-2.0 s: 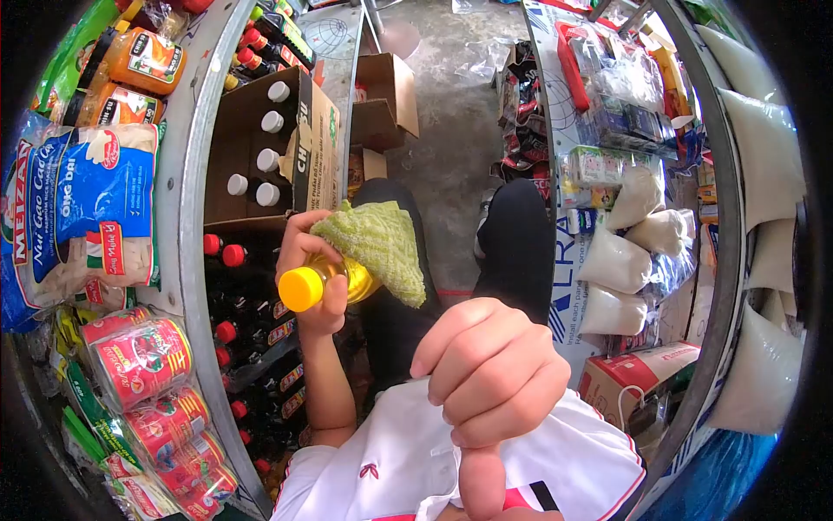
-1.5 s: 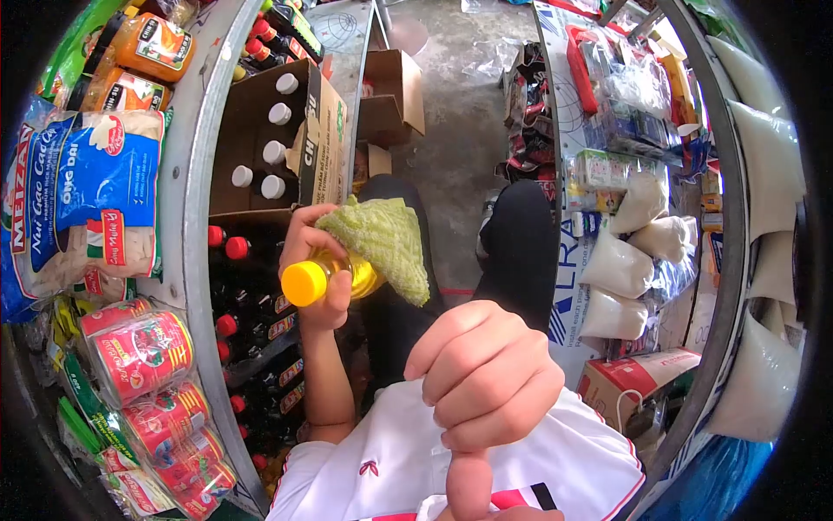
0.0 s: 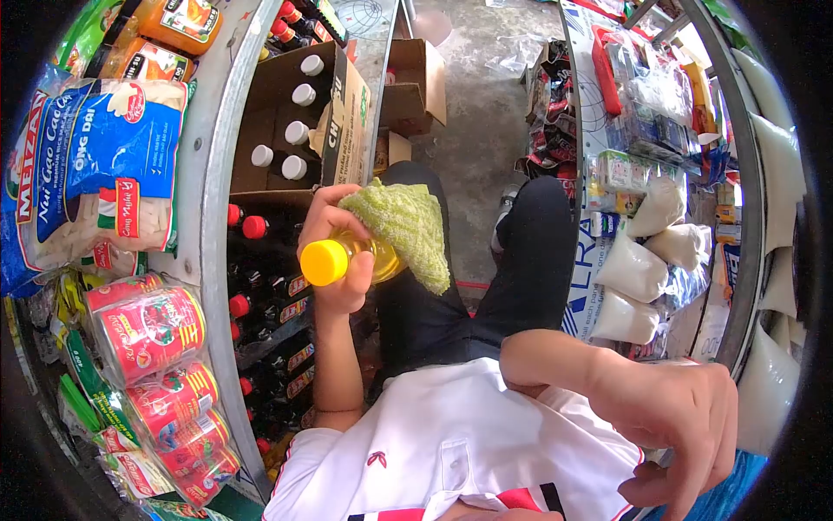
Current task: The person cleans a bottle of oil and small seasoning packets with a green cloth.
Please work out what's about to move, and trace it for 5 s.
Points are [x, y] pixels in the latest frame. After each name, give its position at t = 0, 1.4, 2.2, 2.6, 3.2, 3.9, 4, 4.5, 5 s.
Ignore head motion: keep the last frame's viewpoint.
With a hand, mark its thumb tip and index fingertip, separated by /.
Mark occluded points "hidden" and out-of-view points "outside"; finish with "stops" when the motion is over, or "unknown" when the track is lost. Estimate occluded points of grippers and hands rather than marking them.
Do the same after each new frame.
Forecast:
oil bottle with yellow cap: [357, 259] [362, 258] [395, 306] [373, 329] [369, 313] [360, 294] [370, 284] [367, 244] [364, 215]
green cloth: [406, 229] [391, 225] [417, 240] [427, 254] [438, 269] [434, 220] [427, 231] [399, 257] [388, 234]
left hand: [372, 252]/[359, 231] [378, 251]/[364, 234] [408, 324]/[399, 305] [340, 384]/[333, 322] [297, 364]/[308, 315] [283, 294]/[301, 285] [337, 270]/[339, 265] [266, 267]/[335, 143] [330, 199]/[359, 124]
right hand: [697, 472]/[665, 472] [382, 232]/[359, 165] [395, 225]/[375, 227] [410, 231]/[396, 223] [414, 230]/[379, 231] [445, 196]/[413, 197] [432, 210]/[408, 208] [367, 288]/[378, 261] [366, 239]/[373, 186]

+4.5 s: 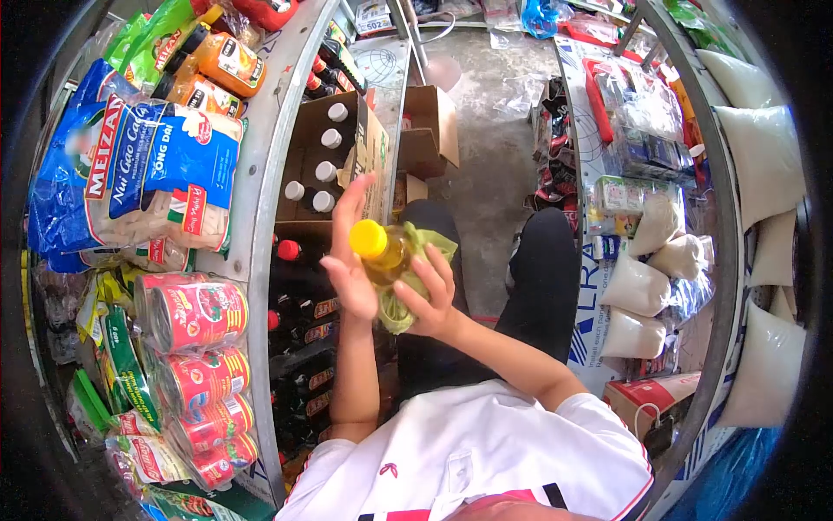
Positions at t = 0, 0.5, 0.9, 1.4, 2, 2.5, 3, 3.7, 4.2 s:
oil bottle with yellow cap: [387, 258] [385, 232] [390, 238] [412, 244] [417, 234] [407, 228] [390, 234] [388, 232] [424, 236]
green cloth: [414, 274] [404, 247] [430, 267] [438, 268] [447, 271] [445, 259] [431, 237] [428, 243] hidden
left hand: [308, 264]/[362, 177] [360, 216]/[380, 163] [340, 197]/[383, 174] [402, 213]/[406, 189] [406, 186]/[394, 182] [399, 187]/[381, 190] [373, 196]/[350, 214] [379, 182]/[373, 161] [442, 155]/[431, 171]
right hand: [387, 301]/[396, 275] [386, 252]/[391, 208] [411, 295]/[397, 293] [413, 304]/[393, 303] [429, 305]/[413, 300] [413, 296]/[405, 289] [426, 246]/[429, 204] [395, 287]/[378, 277] [387, 307]/[383, 301]

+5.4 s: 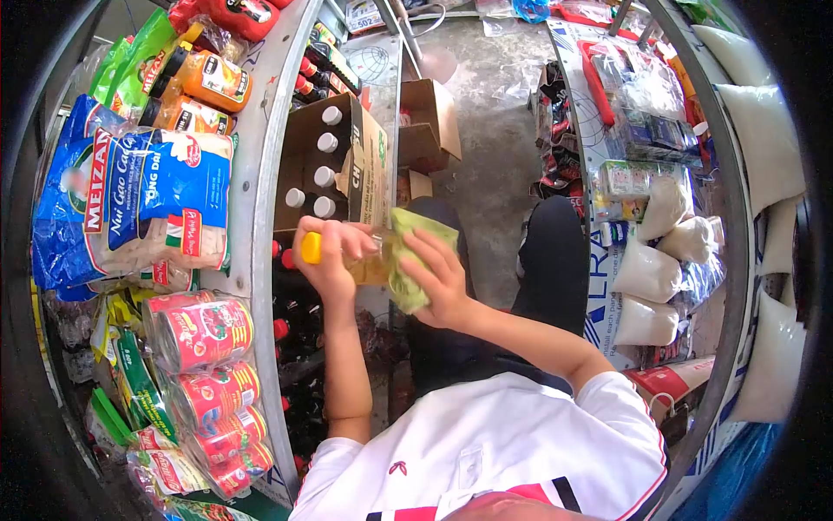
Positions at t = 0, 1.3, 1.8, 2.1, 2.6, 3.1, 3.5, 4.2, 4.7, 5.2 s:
oil bottle with yellow cap: [370, 257] [402, 291] [394, 275] [389, 265] [414, 234] [432, 211] [395, 205] [378, 199] [403, 249] [387, 256]
green cloth: [418, 258] [431, 299] [380, 242] [344, 198] [442, 165] [424, 176] [359, 116] [400, 219] [435, 270] [426, 254]
left hand: [330, 220]/[337, 239] [414, 237]/[401, 246] [327, 222]/[347, 173] [349, 254]/[320, 172] [440, 230]/[400, 196] [465, 222]/[426, 185] [434, 198]/[395, 174] [419, 211]/[372, 184] [421, 272]/[393, 211] [414, 284]/[386, 226]
right hand: [415, 284]/[405, 252] [436, 301]/[435, 272] [365, 287]/[361, 230] [338, 222]/[341, 181] [361, 186]/[360, 175] [402, 185]/[378, 163] [353, 134]/[354, 97] [402, 235]/[387, 196] [436, 266]/[434, 232] [425, 252]/[414, 225]

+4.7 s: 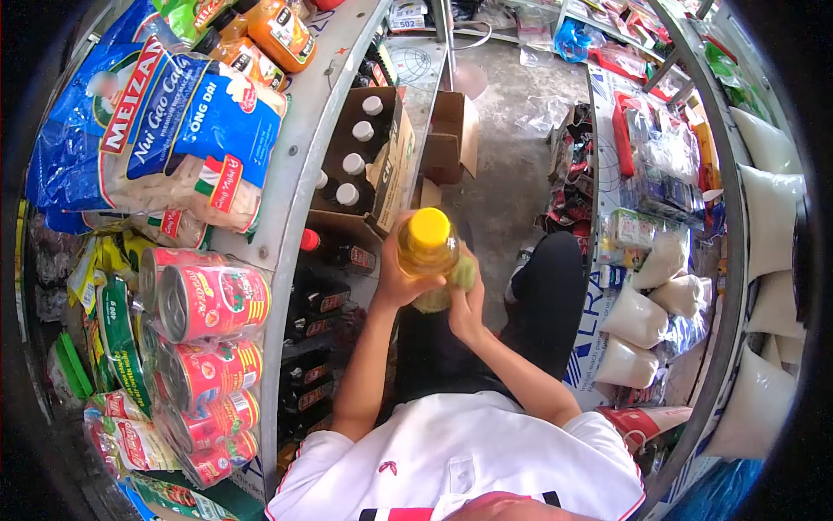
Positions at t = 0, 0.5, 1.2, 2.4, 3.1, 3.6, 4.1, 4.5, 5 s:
oil bottle with yellow cap: [428, 253] [406, 257] [407, 273] [435, 277] [396, 290] [348, 437] [325, 491] [307, 504] [309, 492]
green cloth: [450, 280] [445, 262] [452, 250] [478, 250] [504, 251] [512, 248] stops
left hand: [444, 279]/[424, 214] [430, 289]/[408, 227] [432, 287]/[384, 236] [451, 299]/[420, 222] [410, 305]/[359, 261] [368, 448]/[357, 421] [350, 499]/[330, 475] [320, 510]/[292, 497] [316, 493]/[291, 493]
right hand: [453, 276]/[456, 242] [446, 260]/[437, 232] [461, 236]/[444, 232] [506, 226]/[475, 222] [534, 234]/[512, 228] [537, 230]/[519, 224] [536, 225]/[516, 220] stops

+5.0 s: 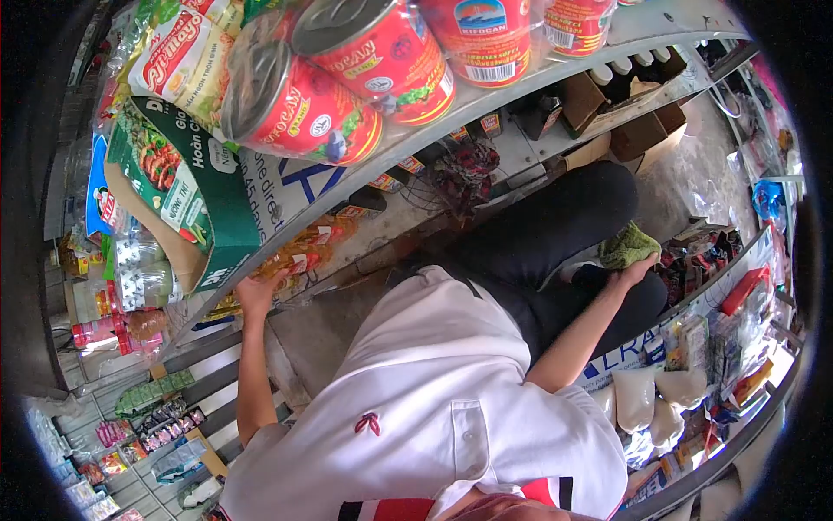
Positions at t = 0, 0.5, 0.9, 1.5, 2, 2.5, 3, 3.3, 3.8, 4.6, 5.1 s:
green cloth: [629, 246] [627, 247] [626, 246] [626, 246] [626, 248] [624, 248] [673, 252] [666, 211] [678, 186] [647, 204] [669, 212]
oil bottle with gold cap: hidden hidden [248, 292] [255, 292] [314, 309] [429, 245] [648, 197] [676, 171] [675, 152] [684, 175] [665, 193]
left hand: [286, 272]/[262, 255] [276, 288]/[249, 273] [219, 282]/[205, 284] [230, 285]/[229, 289] [308, 301]/[303, 301] [424, 267]/[411, 255] [670, 201]/[665, 195] [707, 174]/[707, 163] [696, 162]/[715, 137] [700, 201]/[714, 153] [681, 219]/[666, 164]
right hand: [656, 253]/[643, 239] [655, 254]/[643, 241] [654, 254]/[641, 243] [654, 252]/[639, 242] [652, 252]/[639, 241] [651, 256]/[640, 242] [703, 275]/[698, 234] [646, 200]/[689, 203] [662, 178]/[703, 168] [620, 193]/[670, 211] [654, 216]/[680, 182]

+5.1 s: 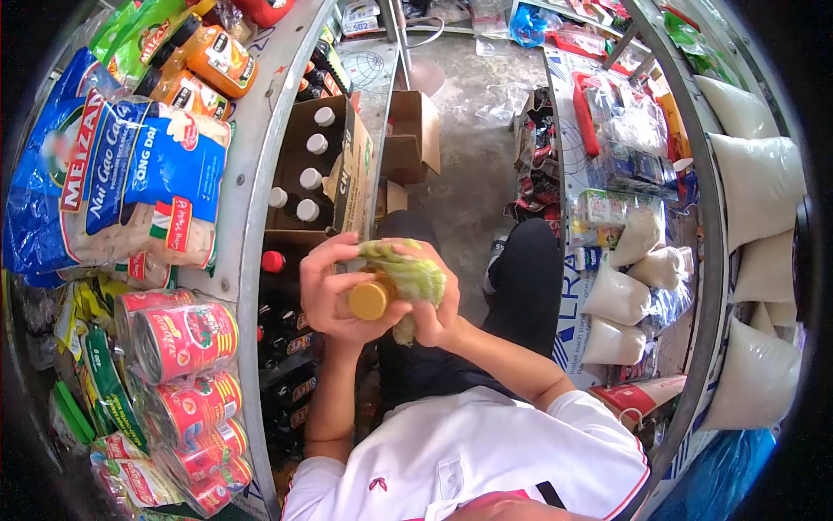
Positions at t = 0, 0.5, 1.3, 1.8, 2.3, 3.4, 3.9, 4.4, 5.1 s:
green cloth: [411, 277] [402, 256] [397, 250] [414, 247] [409, 255] [410, 277] [400, 249] [409, 238] [413, 257]
oil bottle with gold cap: [379, 294] [382, 287] [386, 287] [412, 285] [385, 283] [387, 296] [378, 271] [393, 260] [386, 280]
left hand: [409, 289]/[361, 269] [416, 325]/[382, 256] [410, 306]/[357, 236] [432, 302]/[398, 246] [401, 285]/[365, 246] [392, 329]/[354, 236] [395, 266]/[349, 212] [413, 261]/[383, 197] [412, 284]/[379, 242]
right hand: [406, 296]/[391, 248] [403, 263]/[384, 237] [376, 236]/[364, 245] [405, 244]/[384, 248] [414, 248]/[392, 232] [398, 296]/[393, 257] [396, 258]/[387, 226] [405, 219]/[388, 222] [419, 252]/[399, 235]

